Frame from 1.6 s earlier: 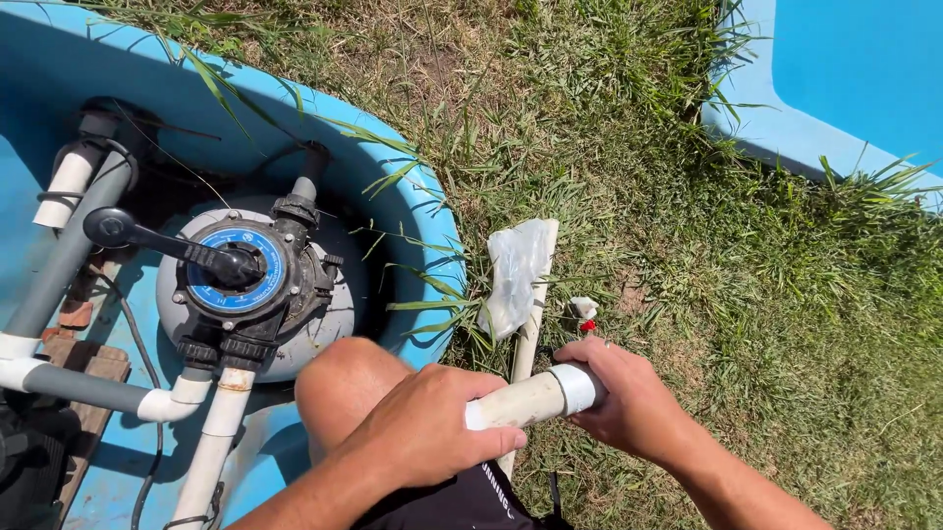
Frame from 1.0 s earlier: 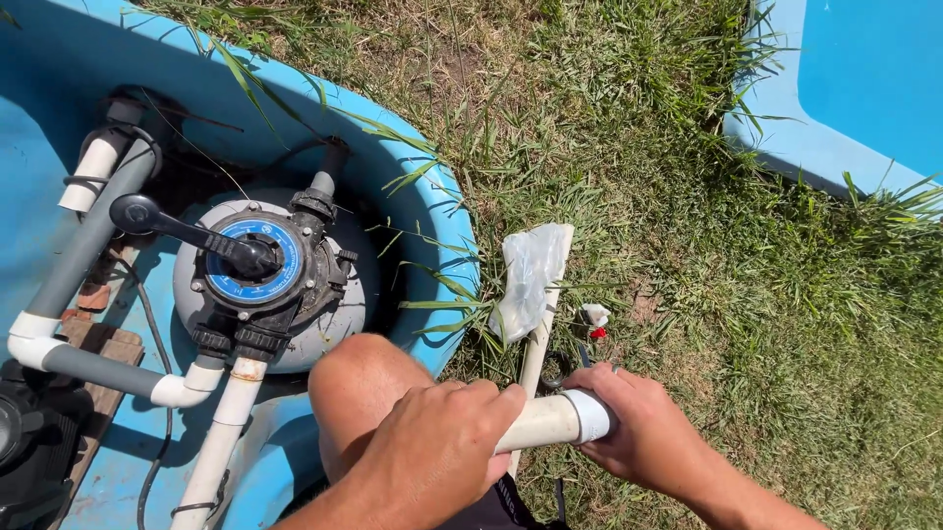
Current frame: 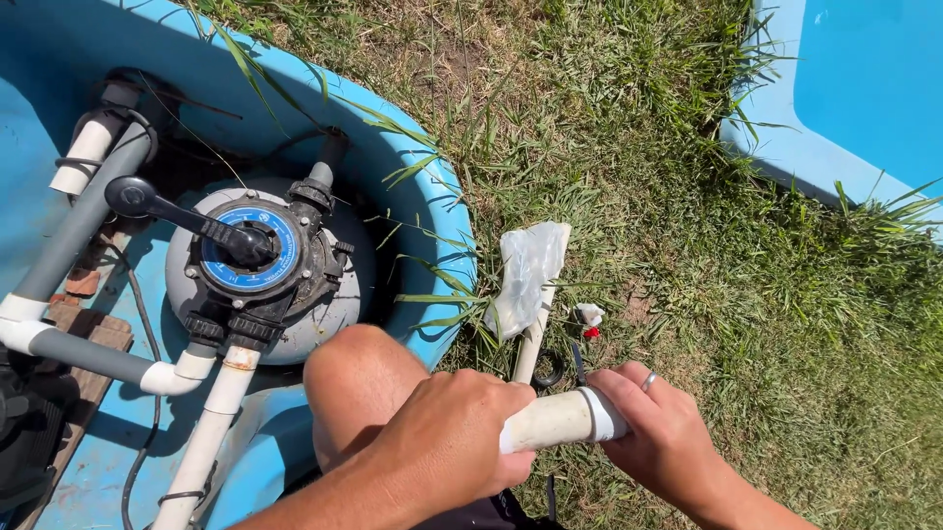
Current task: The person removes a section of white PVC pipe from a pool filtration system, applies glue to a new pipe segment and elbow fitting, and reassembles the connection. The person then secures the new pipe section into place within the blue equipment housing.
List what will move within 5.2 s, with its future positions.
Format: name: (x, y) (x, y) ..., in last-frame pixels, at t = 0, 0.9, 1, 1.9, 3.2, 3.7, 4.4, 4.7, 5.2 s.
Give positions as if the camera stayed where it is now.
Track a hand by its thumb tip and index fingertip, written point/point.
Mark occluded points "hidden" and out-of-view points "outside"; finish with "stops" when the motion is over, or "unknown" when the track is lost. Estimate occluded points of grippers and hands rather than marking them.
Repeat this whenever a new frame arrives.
white PVC pipe with elbow fittings: (553, 421) (558, 412) (565, 411) (589, 461) (580, 441) (569, 438) (570, 419) (574, 422) (568, 409)
left hand: (520, 459)/(512, 428) (527, 412)/(535, 385) (536, 401)/(541, 380) (557, 501)/(523, 454) (534, 476)/(531, 452) (537, 484)/(536, 458) (533, 449)/(536, 423) (541, 459)/(537, 433) (539, 460)/(534, 428)
right hand: (606, 406)/(595, 377) (587, 427)/(580, 386) (593, 430)/(580, 392) (627, 514)/(635, 418) (604, 497)/(605, 412) (599, 444)/(598, 406) (591, 384)/(609, 416) (599, 397)/(594, 403) (607, 373)/(593, 377)

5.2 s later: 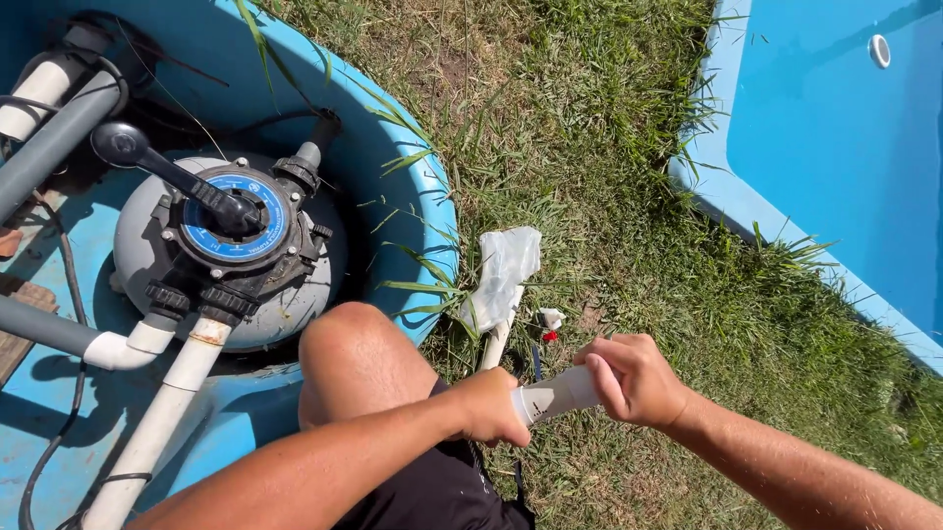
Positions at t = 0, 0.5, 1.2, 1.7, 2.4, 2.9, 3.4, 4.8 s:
white PVC pipe with elbow fittings: (551, 397) (550, 393) (306, 392) (113, 458) outside outside outside outside
left hand: (523, 444)/(515, 417) (531, 445)/(516, 425) (269, 459)/(270, 414) (124, 519)/(108, 499) outside outside outside outside
right hand: (591, 363)/(575, 368) (581, 343)/(577, 366) (354, 425)/(324, 351) (110, 465)/(94, 402) outside outside outside outside

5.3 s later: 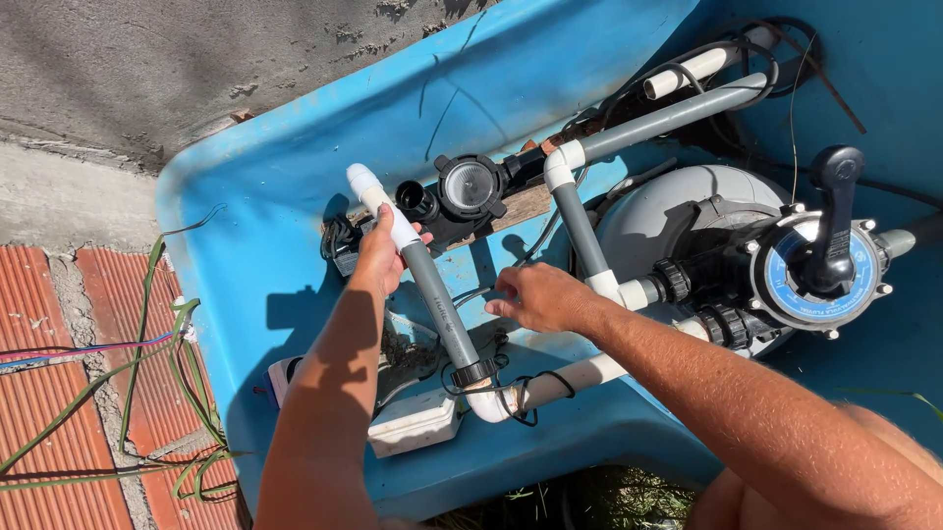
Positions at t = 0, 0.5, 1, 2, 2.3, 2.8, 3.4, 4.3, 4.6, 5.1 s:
white PVC pipe with elbow fittings: (377, 202) (375, 204) (396, 205) (389, 206) (386, 204) (390, 201) (395, 199) (387, 203) (387, 204) (446, 224)
left hand: (383, 204)/(396, 218) (383, 212)/(394, 222) (404, 216)/(408, 228) (395, 219)/(400, 227) (395, 224)/(398, 230) (399, 223)/(402, 225) (408, 258)/(439, 260) (407, 261)/(435, 264) (408, 261)/(433, 261) (423, 283)/(409, 273)
right hand: (488, 304)/(498, 292) (413, 250)/(408, 267) (405, 286)/(418, 271) (404, 296)/(407, 280) (402, 300)/(407, 282) (362, 213)/(400, 213) (383, 224)/(392, 219) (370, 224)/(386, 221) (365, 218)/(388, 219) (431, 226)/(441, 239)

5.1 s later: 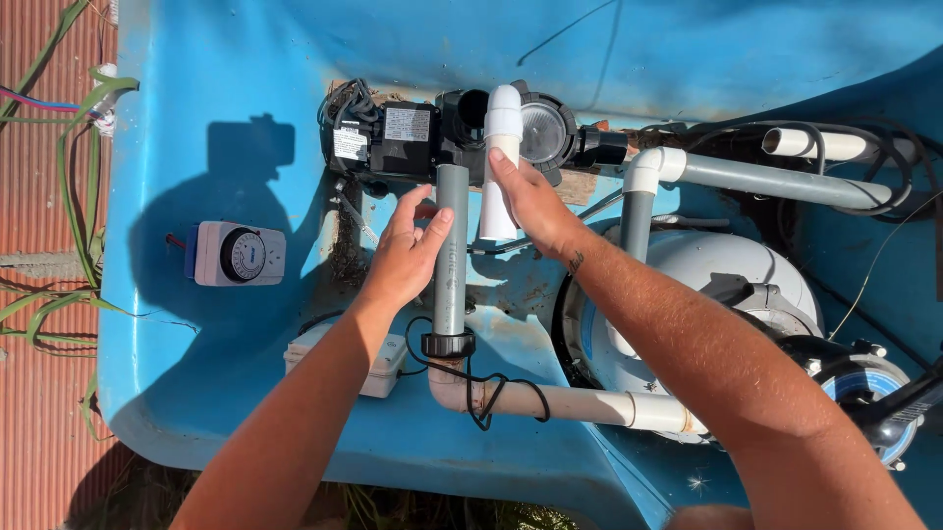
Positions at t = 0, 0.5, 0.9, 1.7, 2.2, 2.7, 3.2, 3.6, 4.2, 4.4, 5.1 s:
white PVC pipe with elbow fittings: (502, 155) (480, 140) (473, 160) (547, 77) (485, 81) (481, 165) (459, 150) (457, 157) (499, 136) (548, 159) (477, 133)
short black pipe adapter: (471, 112) (471, 112) (474, 114) (478, 118) (451, 104) (481, 82) stops
left hand: (450, 210)/(430, 189) (439, 182)/(435, 158) (452, 145)/(442, 143) (493, 112)/(468, 103) (448, 131)/(454, 102) (456, 85)/(461, 111) (450, 142)/(460, 168) (455, 144)/(458, 172) (513, 84)/(518, 76) (478, 77)/(485, 75) (461, 173)/(456, 171)
right hand: (490, 148)/(482, 169) (487, 124)/(473, 135) (500, 150)/(472, 159) (537, 118)/(557, 93) (488, 129)/(501, 107) (482, 129)/(482, 161) (461, 142)/(448, 159) (460, 148)/(447, 165) (499, 153)/(507, 151) (551, 150)/(541, 164) (487, 121)/(462, 133)

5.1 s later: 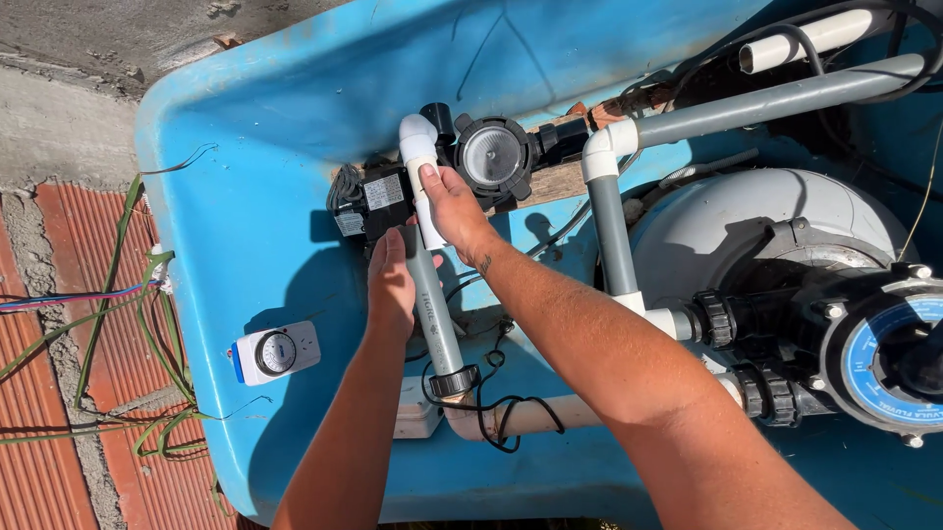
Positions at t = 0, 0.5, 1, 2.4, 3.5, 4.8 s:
white PVC pipe with elbow fittings: (424, 177) (412, 169) (382, 186) (393, 198) (399, 193) (381, 185)
left hand: (405, 224)/(415, 218) (396, 233)/(399, 227) (373, 248)/(391, 238) (394, 248)/(391, 232) (399, 242)/(398, 224) (389, 233)/(387, 207)
right hand: (425, 166)/(415, 181) (411, 162)/(403, 175) (370, 189)/(385, 204) (394, 265)/(411, 243) (428, 205)/(437, 208) (414, 224)/(424, 208)

